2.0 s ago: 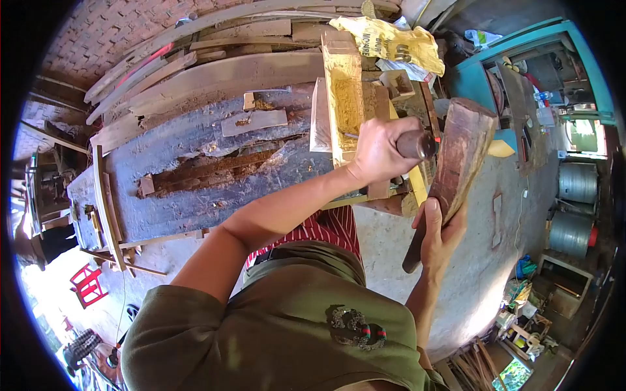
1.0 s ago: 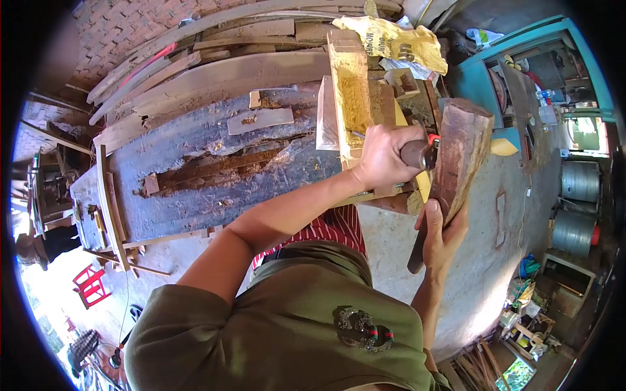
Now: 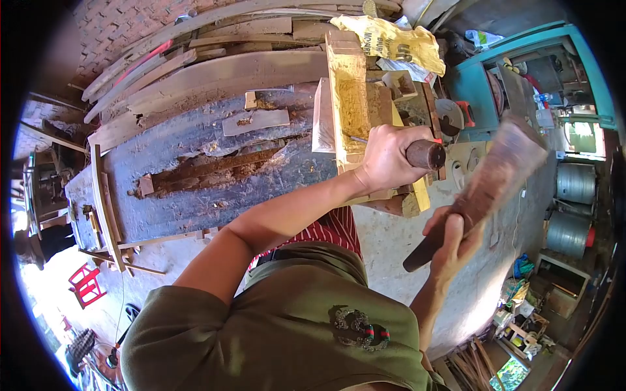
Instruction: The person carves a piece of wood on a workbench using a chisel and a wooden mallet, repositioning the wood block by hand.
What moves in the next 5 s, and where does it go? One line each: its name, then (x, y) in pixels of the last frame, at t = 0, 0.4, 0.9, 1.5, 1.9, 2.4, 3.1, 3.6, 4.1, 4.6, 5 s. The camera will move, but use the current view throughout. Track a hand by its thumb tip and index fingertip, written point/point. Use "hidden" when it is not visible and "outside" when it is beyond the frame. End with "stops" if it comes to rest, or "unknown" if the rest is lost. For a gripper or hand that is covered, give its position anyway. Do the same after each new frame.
wooden-handled chisel: (414, 152) (414, 169) (405, 115) (411, 175) (412, 146) (418, 164) (421, 148) (412, 128) (423, 157) (412, 187) (417, 151)
wooden mallet: (483, 194) (478, 191) (460, 196) (464, 192) (464, 194) (491, 208) (463, 185) (495, 203) (500, 198) (476, 205) (486, 202)
left hand: (432, 161)/(428, 150) (429, 177)/(427, 163) (426, 127)/(424, 116) (423, 182)/(427, 167) (424, 158)/(423, 148) (430, 173)/(431, 158) (433, 159)/(432, 146) (430, 134)/(424, 127) (436, 163)/(435, 147) (420, 192)/(425, 181) (427, 167)/(432, 149)
right hand: (460, 211)/(462, 193) (441, 217)/(459, 202) (438, 213)/(445, 205) (430, 220)/(450, 206) (445, 206)/(448, 195) (459, 224)/(465, 206) (442, 201)/(445, 189) (472, 216)/(474, 194) (470, 210)/(479, 189) (446, 227)/(461, 208) (462, 224)/(473, 202)

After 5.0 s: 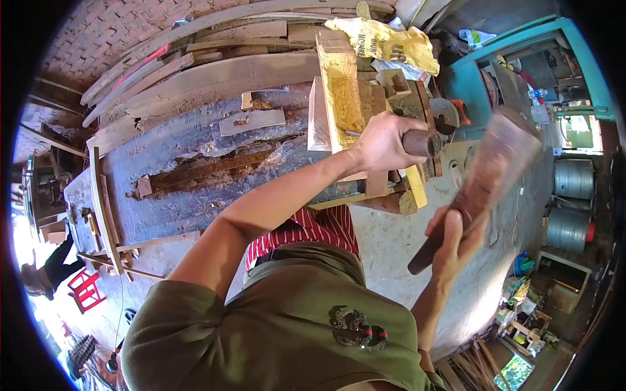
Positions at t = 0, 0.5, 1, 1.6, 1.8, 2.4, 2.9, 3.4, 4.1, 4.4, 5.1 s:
wooden-handled chisel: (410, 142) (404, 167) (400, 153) (407, 135) (407, 161) (405, 164) (396, 116) (403, 155) (409, 142) (414, 150) (420, 141)
wooden mallet: (480, 187) (448, 177) (473, 184) (462, 172) (457, 179) (451, 166) (462, 184) (481, 194) (468, 190) (454, 167) (460, 183)
left hand: (420, 156)/(424, 138) (412, 176)/(415, 163) (415, 164)/(414, 149) (424, 151)/(418, 133) (419, 169)/(414, 156) (415, 171)/(415, 159) (417, 121)/(410, 111) (414, 164)/(414, 150) (424, 151)/(419, 136) (426, 159)/(425, 144) (433, 152)/(428, 136)
right hand: (457, 209)/(468, 188) (415, 211)/(435, 193) (441, 205)/(452, 186) (437, 195)/(446, 176) (430, 204)/(444, 186) (429, 195)/(444, 174) (437, 202)/(446, 189) (435, 218)/(451, 192) (450, 205)/(451, 191) (434, 197)/(455, 172) (435, 201)/(444, 187)

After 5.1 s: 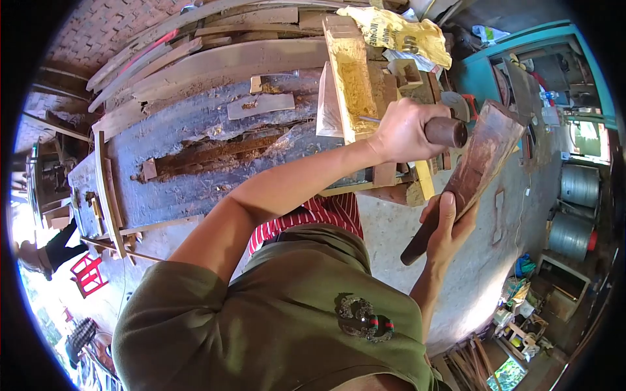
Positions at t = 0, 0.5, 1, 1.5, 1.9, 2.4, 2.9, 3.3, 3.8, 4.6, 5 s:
wooden-handled chisel: (432, 130) (429, 145) (425, 145) (426, 147) (424, 152) (414, 112) (415, 161) (402, 70) (417, 144) (412, 127) (415, 83)
wooden mallet: (471, 176) (473, 168) (469, 168) (492, 194) (498, 203) (478, 173) (499, 199) (467, 175) (457, 164) (491, 175) (460, 136)
left hand: (446, 142)/(441, 126) (443, 158)/(441, 142) (442, 159)/(438, 142) (439, 159)/(438, 144) (432, 164)/(432, 151) (429, 125)/(427, 111) (422, 168)/(425, 159) (427, 86)/(419, 79) (429, 150)/(432, 135) (427, 138)/(423, 124) (434, 96)/(428, 83)
right hand: (445, 192)/(455, 179) (451, 197)/(466, 177) (441, 187)/(452, 176) (459, 209)/(472, 188) (446, 200)/(460, 184) (450, 193)/(460, 179) (461, 211)/(471, 194) (447, 189)/(452, 180) (432, 191)/(450, 175) (459, 196)/(472, 174) (441, 157)/(450, 148)

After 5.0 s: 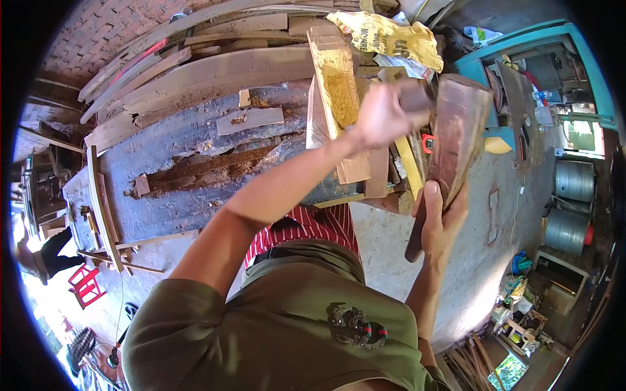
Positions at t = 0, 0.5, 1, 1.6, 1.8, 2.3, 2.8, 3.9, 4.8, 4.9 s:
wooden-handled chisel: (405, 101) (395, 104) (401, 181) (408, 161) (408, 170) (405, 117) (410, 180) (411, 157) (405, 115) (415, 145)
wooden mallet: (450, 158) (461, 187) (476, 208) (496, 219) (452, 182) (462, 199) (450, 190) (500, 236) (467, 204) (483, 217)
left hand: (424, 115)/(418, 101) (417, 117)/(412, 105) (409, 185)/(414, 173) (418, 172)/(417, 156) (414, 178)/(417, 164) (425, 139)/(425, 121) (415, 191)/(421, 181) (429, 168)/(426, 154) (429, 128)/(426, 111) (432, 155)/(430, 141)
right hand: (430, 183)/(440, 170) (443, 207)/(446, 193) (452, 224)/(454, 204) (471, 233)/(473, 203) (428, 211)/(439, 195) (440, 215)/(445, 202) (418, 218)/(441, 203) (470, 237)/(467, 214) (451, 220)/(448, 211) (465, 229)/(460, 212)

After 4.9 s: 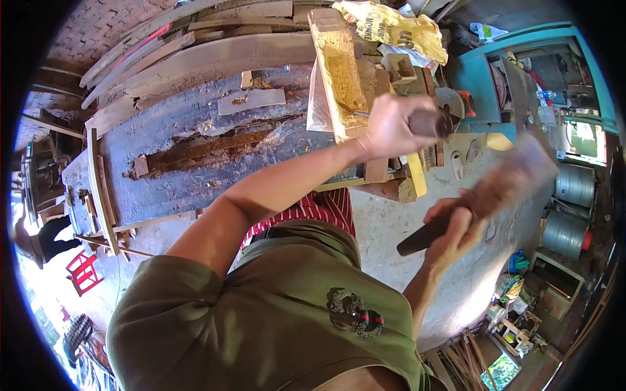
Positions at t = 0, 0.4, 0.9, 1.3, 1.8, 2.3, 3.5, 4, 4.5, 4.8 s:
wooden-handled chisel: (417, 122) (421, 156) (410, 82) (415, 158) (419, 103) (413, 154) (406, 128) (410, 126) (418, 124) (417, 150)
wooden mallet: (486, 195) (481, 209) (468, 182) (457, 170) (467, 180) (494, 214) (514, 227) (452, 161) (514, 211) (478, 182)
left hand: (433, 133)/(431, 118) (426, 164)/(422, 150) (433, 98)/(428, 86) (424, 165)/(423, 156) (432, 127)/(431, 112) (416, 164)/(424, 147) (424, 138)/(420, 123) (420, 135)/(420, 123) (431, 137)/(428, 123) (430, 159)/(425, 149)
right hand: (467, 206)/(462, 191) (466, 213)/(459, 200) (449, 199)/(447, 194) (436, 193)/(442, 184) (447, 195)/(448, 191) (445, 213)/(451, 200) (468, 216)/(475, 189) (425, 182)/(441, 169) (503, 217)/(491, 190) (448, 199)/(454, 181)

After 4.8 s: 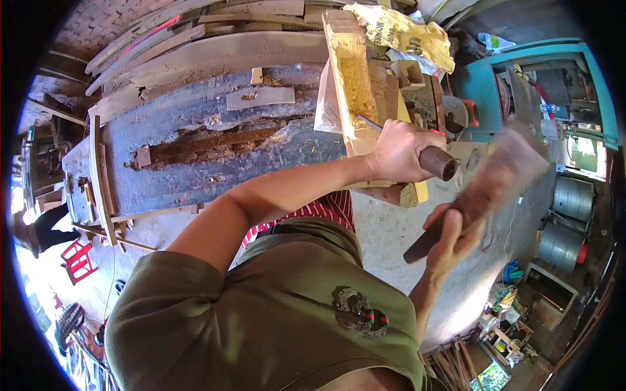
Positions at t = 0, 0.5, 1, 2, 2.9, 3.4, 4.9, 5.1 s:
wooden-handled chisel: (426, 157) (425, 160) (426, 147) (415, 131) (427, 106) (422, 166) (427, 155) (426, 163)
wooden mallet: (484, 192) (462, 182) (513, 227) (513, 228) (473, 179) (490, 206) (459, 171) (506, 226)
left hand: (439, 167)/(434, 157) (436, 171)/(436, 157) (436, 160)/(436, 145) (431, 141)/(427, 129) (444, 120)/(439, 107) (431, 173)/(431, 160) (433, 160)/(435, 147) (428, 171)/(434, 160)
right hand: (455, 207)/(461, 190) (432, 204)/(449, 190) (492, 231)/(493, 204) (486, 232)/(491, 204) (444, 195)/(456, 183) (462, 215)/(470, 196) (430, 196)/(448, 182) (457, 223)/(460, 208)

